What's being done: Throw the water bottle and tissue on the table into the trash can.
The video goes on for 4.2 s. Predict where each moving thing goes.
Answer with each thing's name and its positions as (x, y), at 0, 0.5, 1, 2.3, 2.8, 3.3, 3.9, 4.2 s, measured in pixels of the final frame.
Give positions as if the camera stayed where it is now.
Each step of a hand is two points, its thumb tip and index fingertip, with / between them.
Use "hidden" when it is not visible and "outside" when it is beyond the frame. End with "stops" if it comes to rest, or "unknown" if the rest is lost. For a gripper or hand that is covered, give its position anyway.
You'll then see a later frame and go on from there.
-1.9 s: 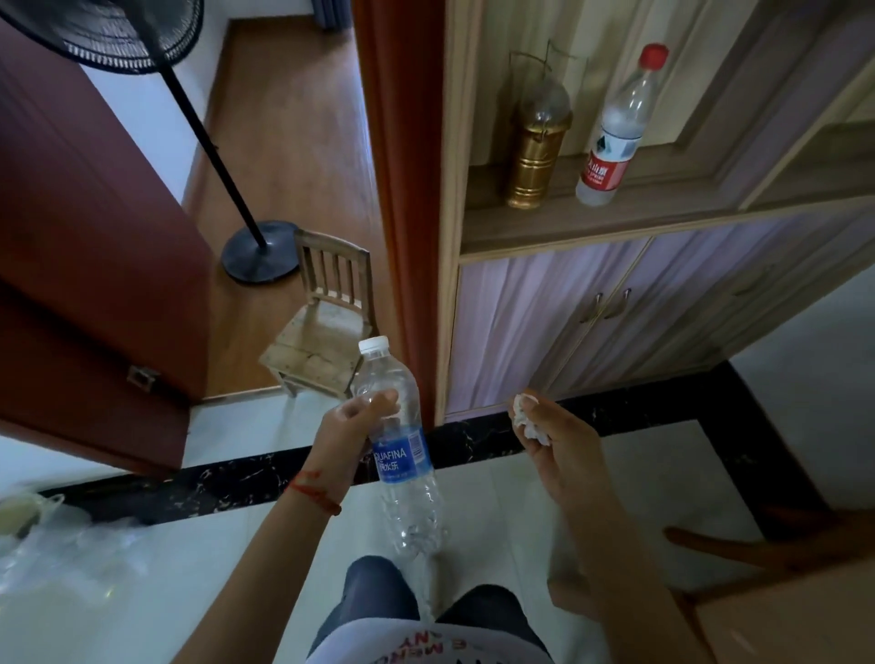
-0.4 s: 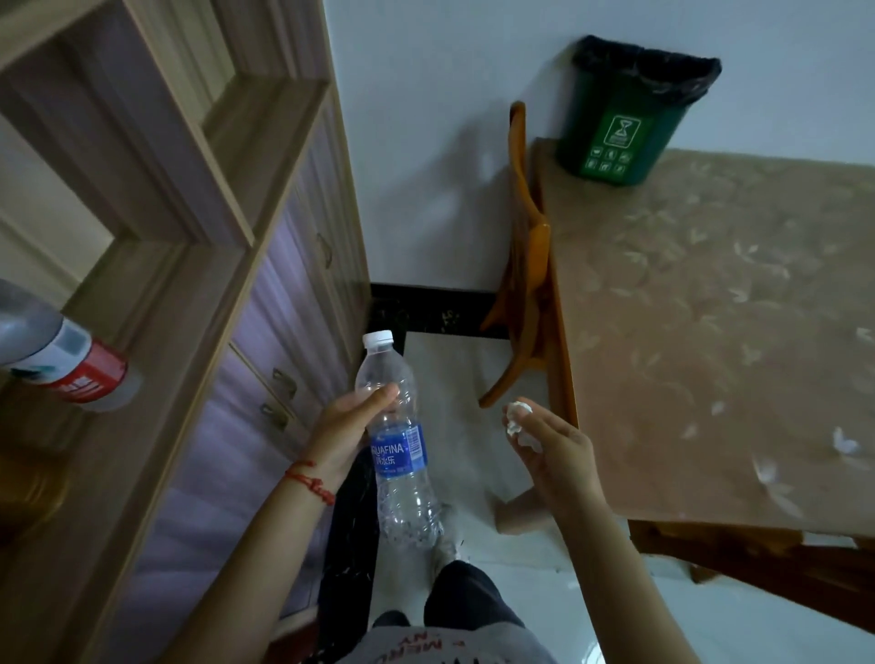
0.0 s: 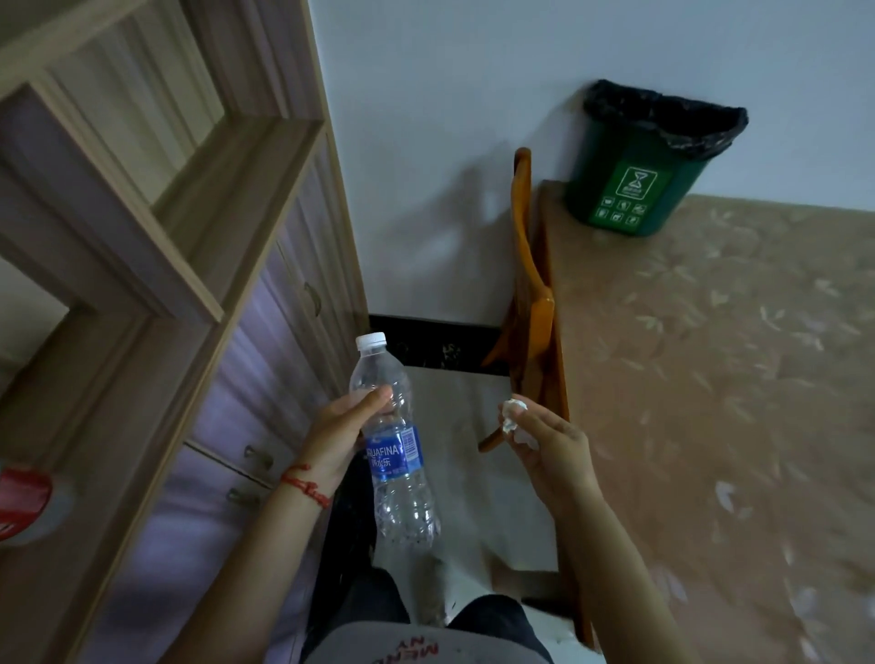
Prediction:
clear water bottle with blue label: (392, 445) (394, 284) (393, 181) (509, 84) (532, 106) (539, 109) (547, 104) (577, 54)
crumpled white tissue: (515, 420) (490, 285) (473, 198) (552, 140) (610, 115) (666, 90) hidden hidden
left hand: (389, 391)/(394, 393) (395, 247)/(403, 254) (394, 149)/(404, 163) (528, 49)/(534, 99) (563, 63)/(561, 113) (563, 77)/(565, 107) (575, 63)/(573, 106) (595, 2)/(602, 62)
right hand: (507, 408)/(507, 400) (488, 275)/(487, 270) (470, 186)/(470, 186) (557, 133)/(558, 130) (614, 104)/(618, 104) (668, 77)/(669, 88) (594, 140)/(612, 141) (565, 197)/(588, 188)

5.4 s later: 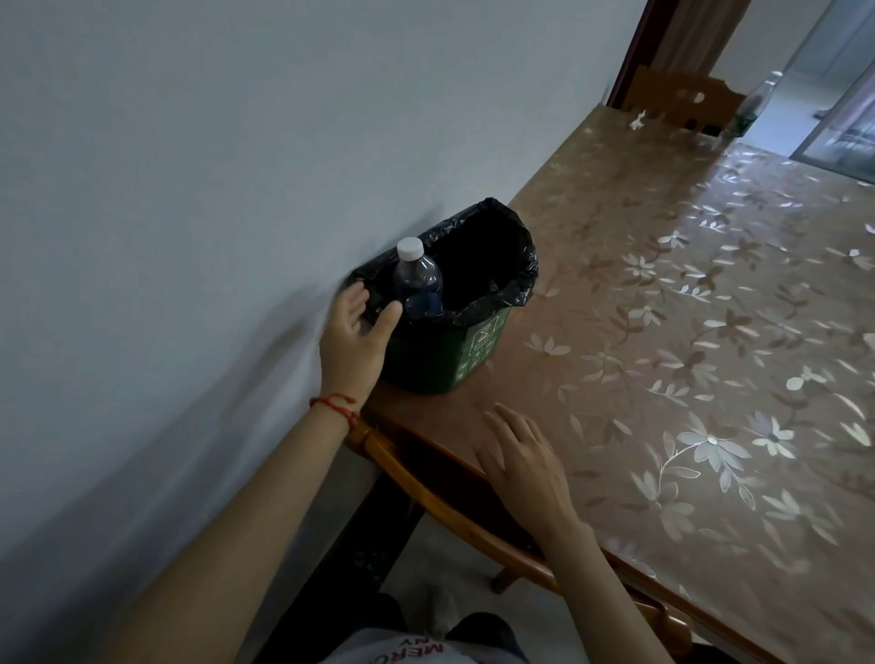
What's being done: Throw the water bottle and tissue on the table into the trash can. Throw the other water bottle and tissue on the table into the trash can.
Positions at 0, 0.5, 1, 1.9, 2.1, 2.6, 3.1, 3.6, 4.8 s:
left hand: (398, 305)/(366, 283) (443, 417)/(418, 375) (524, 452)/(510, 403) outside outside outside outside outside outside
right hand: (480, 446)/(487, 414) (505, 454)/(519, 425) (601, 505)/(621, 488) outside outside outside outside outside outside

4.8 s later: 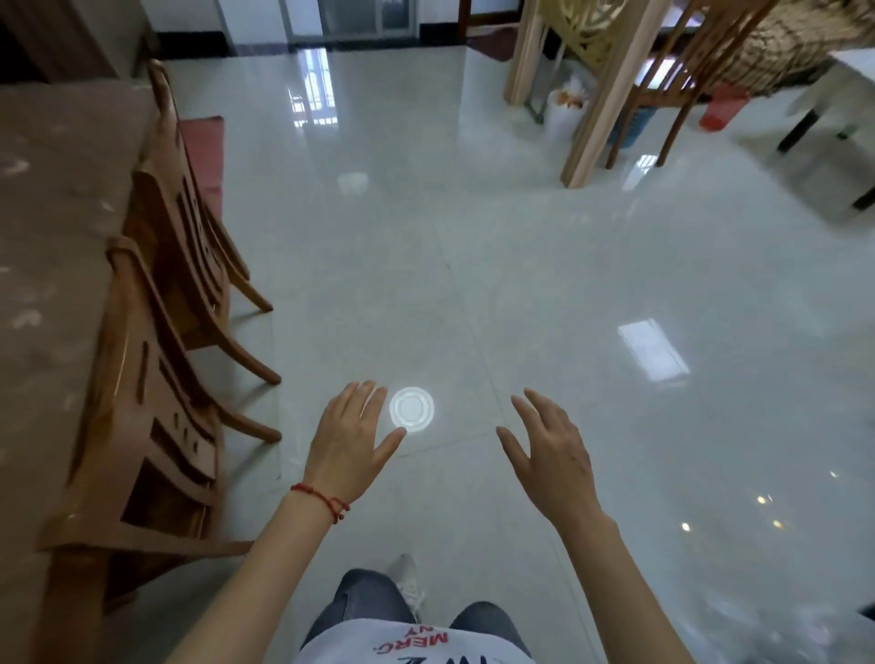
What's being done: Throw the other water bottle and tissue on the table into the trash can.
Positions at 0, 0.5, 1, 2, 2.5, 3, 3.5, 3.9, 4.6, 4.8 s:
left hand: (403, 412)/(375, 410) (399, 284)/(374, 283) (410, 171)/(385, 171) (362, 41)/(346, 52) (342, 9)/(328, 23) outside outside outside/(220, 2) outside outside/(77, 2)
right hand: (502, 427)/(514, 405) (474, 276)/(481, 269) (471, 164)/(476, 166) (407, 49)/(412, 48) (377, 9)/(382, 14) outside outside outside outside outside

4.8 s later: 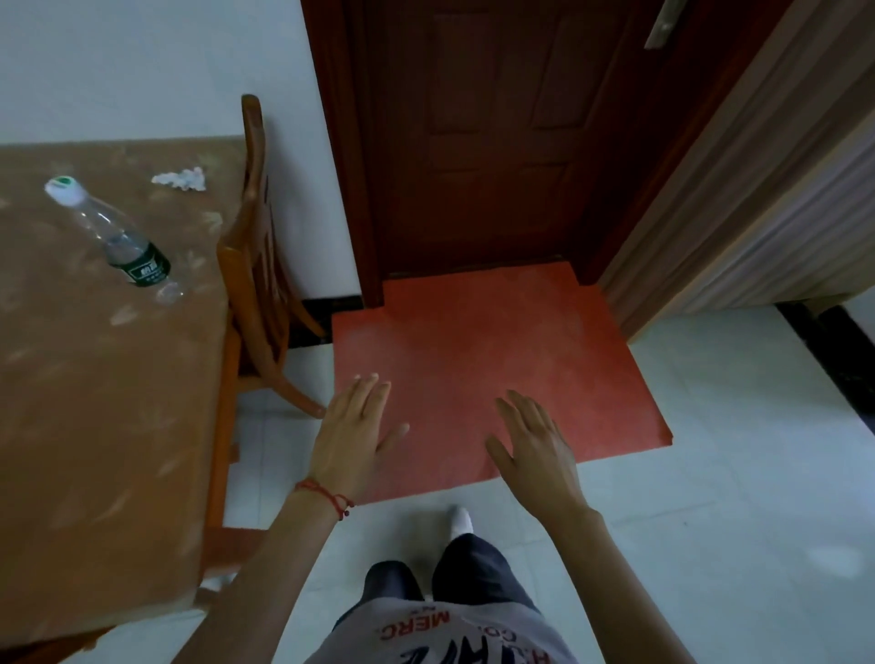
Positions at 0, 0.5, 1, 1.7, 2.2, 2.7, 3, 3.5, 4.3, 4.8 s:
clear water bottle with green label: (127, 249) (127, 249) (127, 249) (127, 249) (127, 249) (127, 249) (127, 249) (127, 249) (146, 214) (156, 216)
crumpled white tissue: (180, 179) (180, 179) (180, 179) (180, 179) (180, 179) (180, 179) (180, 179) (180, 179) (180, 180) (193, 195)
left hand: (408, 409)/(380, 402) (392, 249)/(367, 262) (360, 160)/(340, 178) (288, 90)/(269, 110) (219, 108)/(201, 145) (196, 168)/(173, 196) (160, 179)/(127, 190) (134, 206)/(72, 233) (126, 180)/(98, 187) (130, 184)/(101, 190)
right hand: (490, 438)/(498, 408) (461, 249)/(468, 244) (413, 166)/(420, 168) (327, 82)/(330, 85) (247, 77)/(235, 81) (199, 119)/(180, 124) (186, 139)/(162, 135) (175, 145)/(154, 143) (172, 163)/(150, 163) (179, 173)/(161, 181)

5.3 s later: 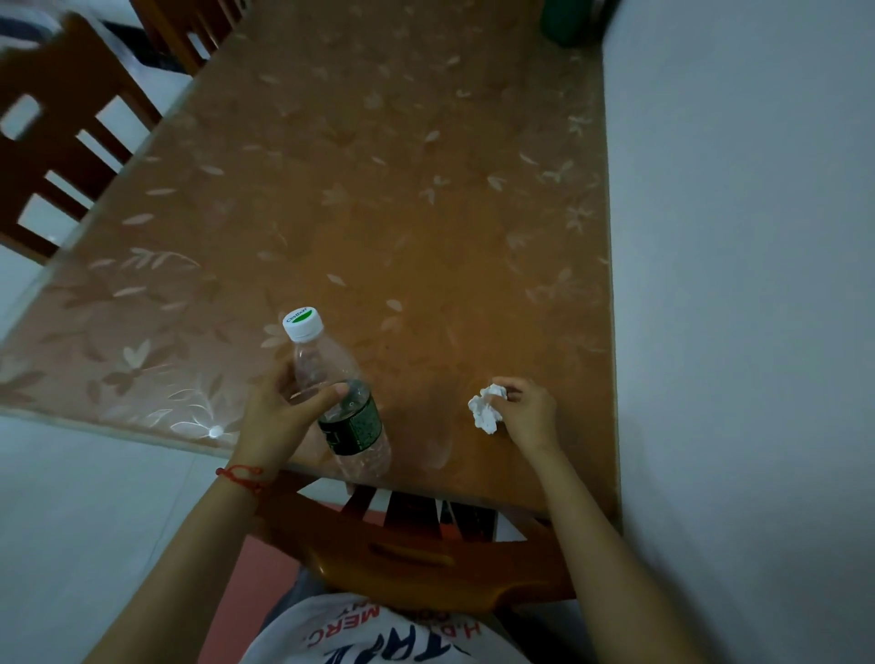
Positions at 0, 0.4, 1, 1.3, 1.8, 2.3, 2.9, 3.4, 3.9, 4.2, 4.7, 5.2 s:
clear water bottle with green label: (342, 401) (308, 400) (82, 441) outside outside outside outside outside outside outside outside outside
crumpled white tissue: (487, 408) (449, 383) (300, 366) (118, 414) outside outside outside outside outside outside outside outside
left hand: (344, 384)/(331, 352) (306, 380)/(284, 356) (18, 437)/outside outside outside outside outside outside outside outside outside outside
right hand: (493, 394)/(490, 382) (449, 367)/(450, 351) (274, 356)/(273, 332) (59, 414)/(43, 391) outside outside outside outside outside outside outside outside

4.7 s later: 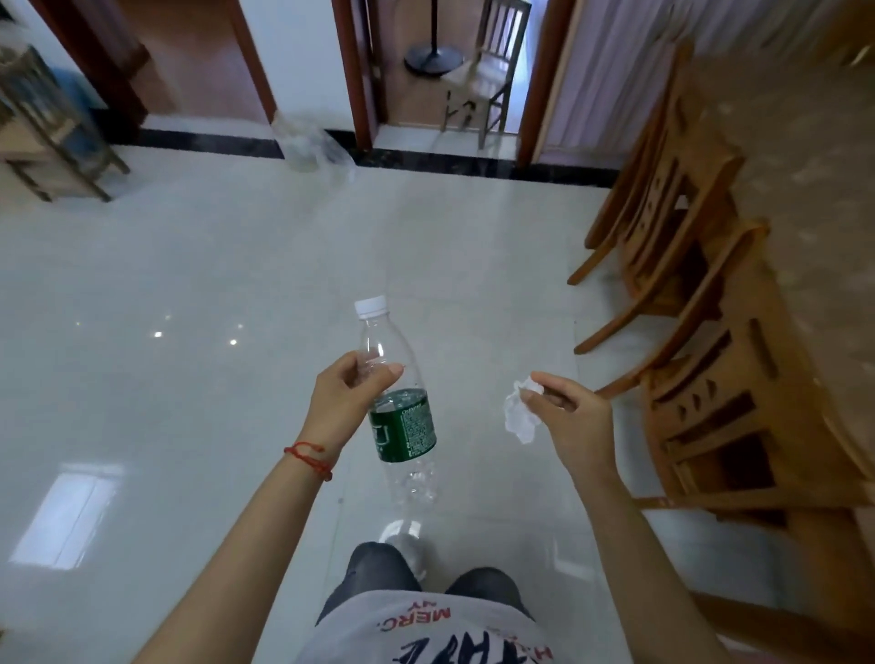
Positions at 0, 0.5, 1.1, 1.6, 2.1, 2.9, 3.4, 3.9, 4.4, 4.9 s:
clear water bottle with green label: (399, 411) (446, 268) (490, 133) (495, 41) outside outside outside outside outside outside
crumpled white tissue: (522, 411) (541, 283) (565, 145) (560, 54) (572, 7) outside outside outside outside outside
left hand: (398, 364)/(393, 356) (446, 230)/(439, 227) (490, 101)/(482, 101) (497, 13)/(491, 17) outside outside outside outside outside outside
right hand: (524, 391)/(532, 372) (544, 265)/(552, 255) (567, 129)/(572, 123) (562, 41)/(567, 39) outside outside outside outside outside outside

